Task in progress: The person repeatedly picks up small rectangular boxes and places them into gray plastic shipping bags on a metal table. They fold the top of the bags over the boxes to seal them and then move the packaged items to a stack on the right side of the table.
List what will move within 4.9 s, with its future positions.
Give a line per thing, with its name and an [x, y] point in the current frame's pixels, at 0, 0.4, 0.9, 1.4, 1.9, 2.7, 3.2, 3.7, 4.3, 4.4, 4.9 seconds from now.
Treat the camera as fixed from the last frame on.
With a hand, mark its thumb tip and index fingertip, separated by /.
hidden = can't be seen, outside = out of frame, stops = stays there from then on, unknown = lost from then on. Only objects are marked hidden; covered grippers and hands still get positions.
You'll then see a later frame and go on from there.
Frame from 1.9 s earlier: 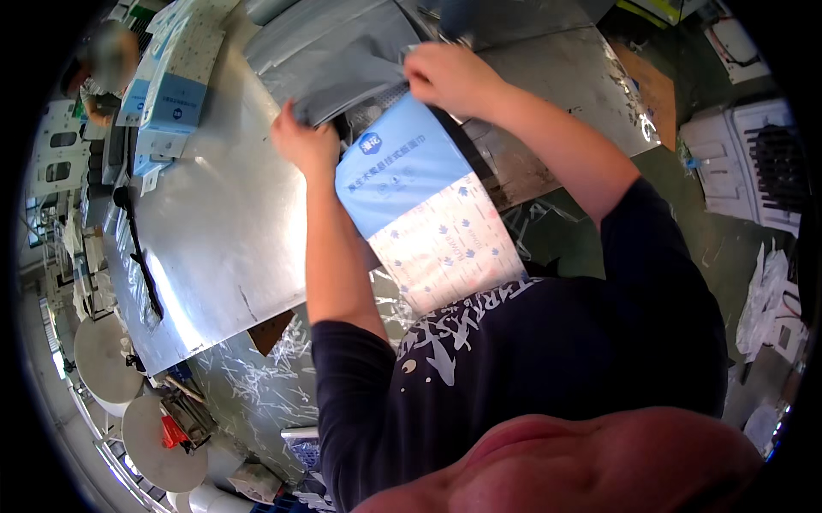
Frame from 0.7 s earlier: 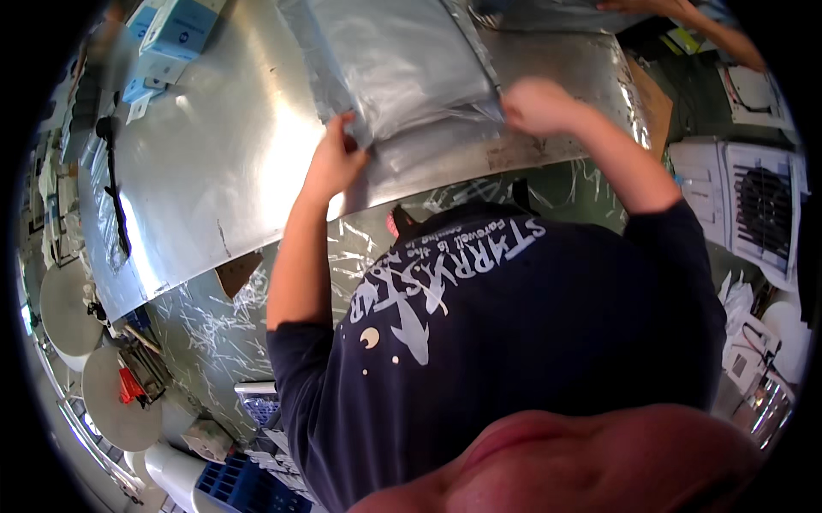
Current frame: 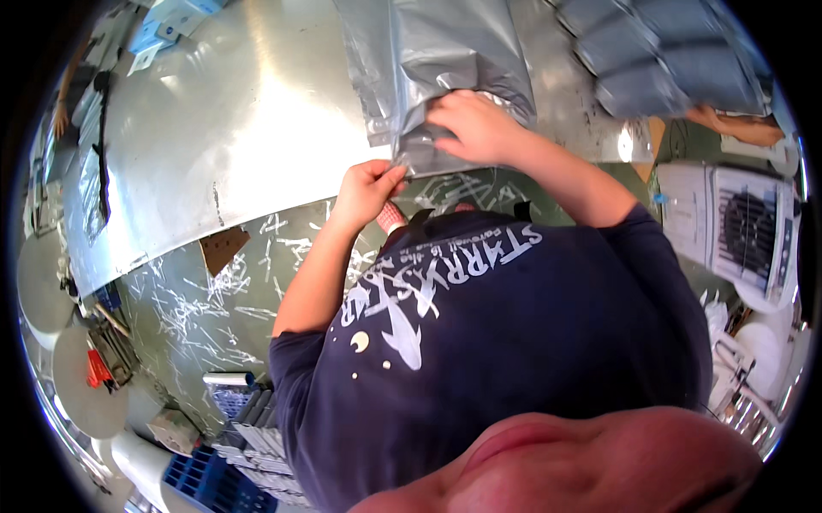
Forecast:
gray plastic shipping bag: [456, 71] [459, 78] [462, 28] [475, 25] [472, 39] [465, 41] [468, 59] [463, 48] [464, 60] [466, 57] [470, 62]
left hand: [402, 172]/[403, 181] [423, 169]/[431, 181] [452, 167]/[452, 180] [441, 167]/[445, 178] [431, 171]/[435, 177] [442, 188]/[428, 194] [427, 204]/[425, 213] [441, 190]/[446, 198] [403, 182]/[430, 145] [429, 176]/[459, 148] [440, 127]/[455, 139]
right hand: [437, 143]/[431, 123] [454, 143]/[451, 136] [463, 162]/[463, 154] [457, 161]/[453, 150] [445, 166]/[441, 156] [446, 145]/[443, 150] [449, 199]/[444, 178] [437, 178]/[436, 175] [594, 165]/[576, 141] [567, 149]/[544, 143] [542, 123]/[529, 119]

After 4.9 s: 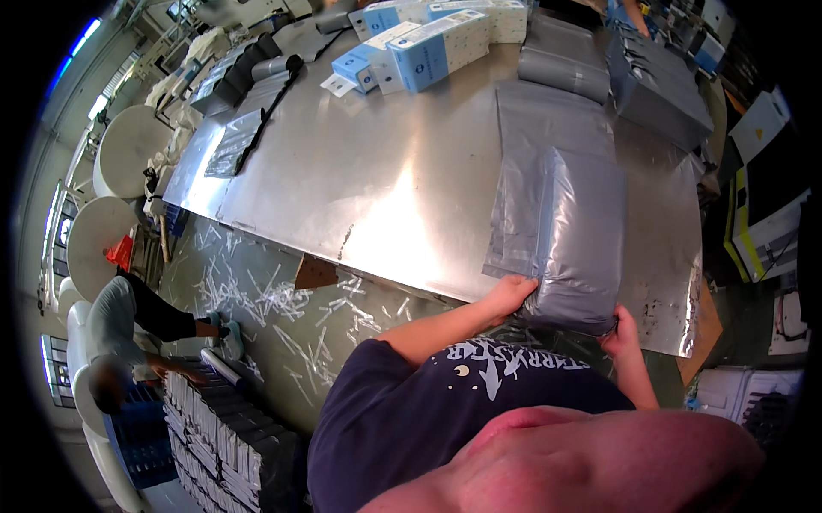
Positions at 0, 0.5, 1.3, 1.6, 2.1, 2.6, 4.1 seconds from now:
gray plastic shipping bag: [578, 237] [594, 261] [686, 187] stops
blue and white box: [439, 49] [439, 49] [439, 49] [454, 47] [448, 48] [410, 199] [545, 274]
gray plastic shipping bag: [527, 160] [527, 160] [527, 160] [527, 160] [527, 160] [565, 165] [575, 162]
left hand: [537, 280]/[543, 294] [562, 280]/[570, 244] [596, 86]/[602, 54] [411, 71]/[406, 51] [443, 71]/[436, 43] [346, 204]/[347, 196] [530, 220]/[527, 190]
right hand: [611, 305]/[603, 299] [635, 271]/[632, 259] [627, 323]/[635, 304] [622, 293]/[627, 281] [524, 256]/[524, 246] [505, 244]/[514, 226] [603, 222]/[602, 220]

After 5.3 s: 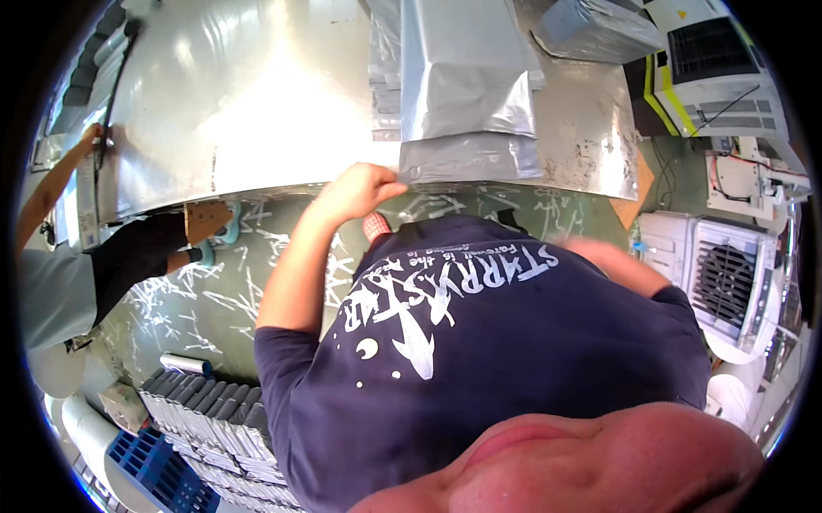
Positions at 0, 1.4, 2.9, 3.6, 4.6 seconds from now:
gray plastic shipping bag: [467, 83] [622, 81] [608, 30] stops
blue and white box: outside outside [287, 22] [445, 148] hidden
gray plastic shipping bag: hidden outside outside [438, 1] [471, 87]
left hand: [401, 192]/[393, 189] [598, 65]/[616, 52] [249, 61]/[190, 48] [398, 77]/[391, 54] [398, 168]/[394, 163]
right hand: [552, 243]/[550, 241] [574, 98]/[578, 102] [371, 96]/[376, 33] [467, 59]/[465, 59] [530, 210]/[525, 208]

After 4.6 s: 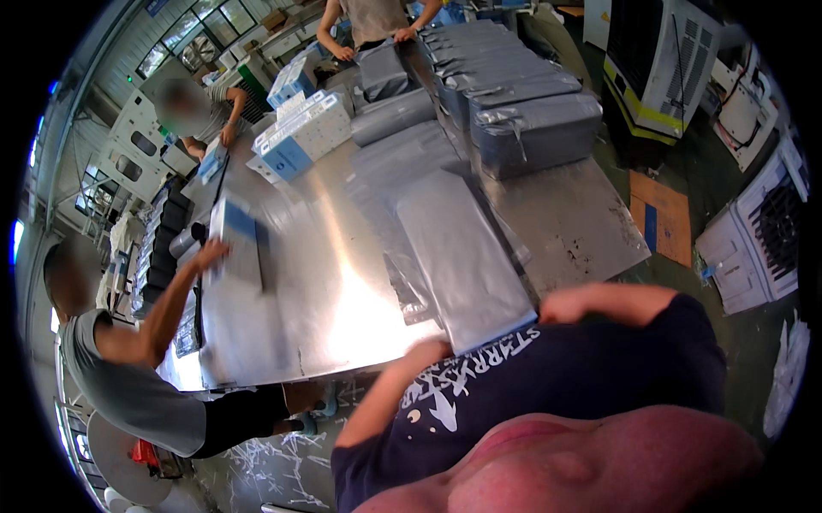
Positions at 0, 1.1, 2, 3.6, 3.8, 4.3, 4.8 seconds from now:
gray plastic shipping bag: [462, 256] [436, 224] [439, 214] [450, 237] stops
left hand: [438, 336]/[436, 332] [435, 316]/[438, 326] [421, 303]/[441, 286] [432, 293]/[444, 296] [432, 293]/[446, 296] [439, 297]/[448, 294] [437, 300]/[450, 295]
right hand: [550, 329]/[547, 328] [474, 284]/[477, 284] [529, 266]/[513, 266] [513, 257]/[509, 270] stops

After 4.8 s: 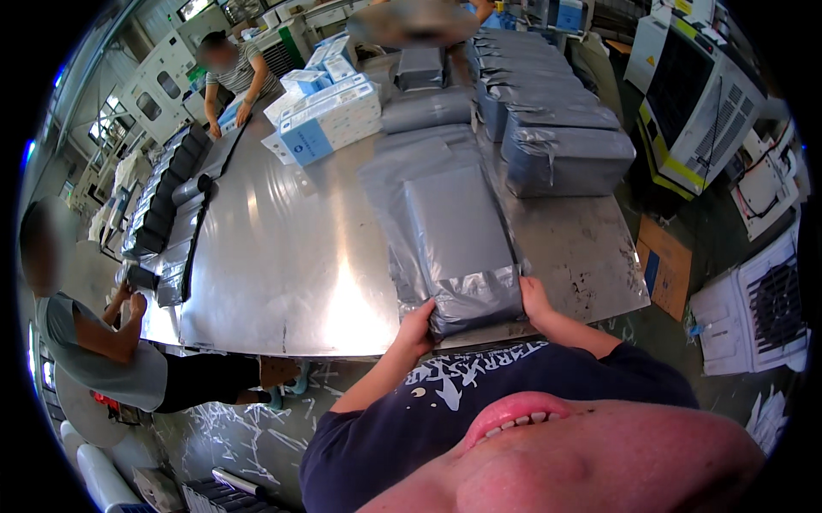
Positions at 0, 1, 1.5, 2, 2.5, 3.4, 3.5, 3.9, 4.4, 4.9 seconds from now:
gray plastic shipping bag: [462, 249] [464, 250] [472, 262] [572, 180] [588, 196] stops
blue and white box: hidden [332, 105] [332, 105] [332, 105] [332, 105] [306, 109] [308, 111] [281, 169] [383, 232] [506, 283]
gray plastic shipping bag: hidden hidden hidden [442, 212] [442, 212] [442, 212] [442, 212] [442, 212] [442, 212] [458, 197]
left hand: [434, 305]/[447, 301] [433, 298]/[445, 302] [450, 319]/[454, 330] [505, 249]/[488, 255] [463, 201]/[463, 189] [309, 131]/[305, 112] [318, 143]/[313, 121] [334, 201]/[322, 180] [303, 269]/[313, 246] [410, 239]/[412, 232]
right hand: [520, 277]/[512, 289] [522, 276]/[512, 286] [534, 273]/[531, 263] [556, 273]/[585, 243] [559, 225]/[563, 227] [449, 221]/[445, 195] [453, 216]/[449, 193] [404, 231]/[400, 218] [404, 287]/[405, 231] [485, 244]/[484, 243]

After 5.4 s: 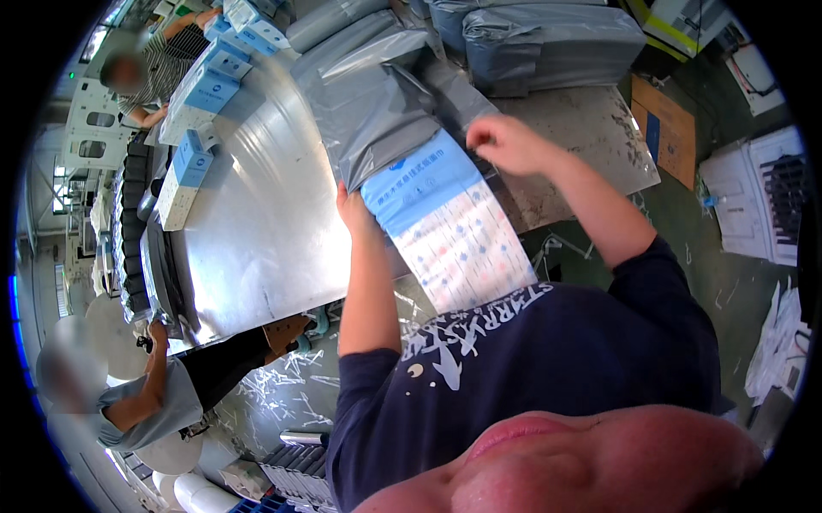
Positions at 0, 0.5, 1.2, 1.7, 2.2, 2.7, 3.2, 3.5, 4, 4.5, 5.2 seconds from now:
blue and white box: [447, 224] [425, 208] hidden hidden hidden hidden hidden hidden hidden hidden hidden
gray plastic shipping bag: [385, 103] [398, 91] [427, 178] [399, 153] [413, 168] [422, 176] [574, 83] [565, 79] stops
blue and white box: hidden hidden hidden hidden hidden hidden [223, 56] [223, 56] [277, 144] [304, 252] [321, 266]
gray plastic shipping bag: hidden hidden hidden hidden hidden hidden [355, 103] [355, 103] [364, 99] [361, 132] [365, 118]
left hand: [369, 175]/[365, 162] [379, 198]/[356, 178] [432, 292]/[434, 267] [413, 237]/[411, 245] [382, 257]/[396, 229] [397, 243]/[401, 236] [524, 141]/[555, 109] [300, 7]/outside [251, 197]/[246, 183] [272, 257]/[258, 234] [258, 312]/[255, 272]
right hand: [478, 153]/[472, 144] [482, 151]/[481, 147] [534, 246]/[531, 240] [441, 239]/[436, 226] [585, 212]/[544, 184] [500, 188]/[506, 177] [563, 188]/[564, 179] [556, 136]/[560, 139] [352, 179]/[356, 151] [371, 145]/[369, 115] [385, 140]/[389, 120]

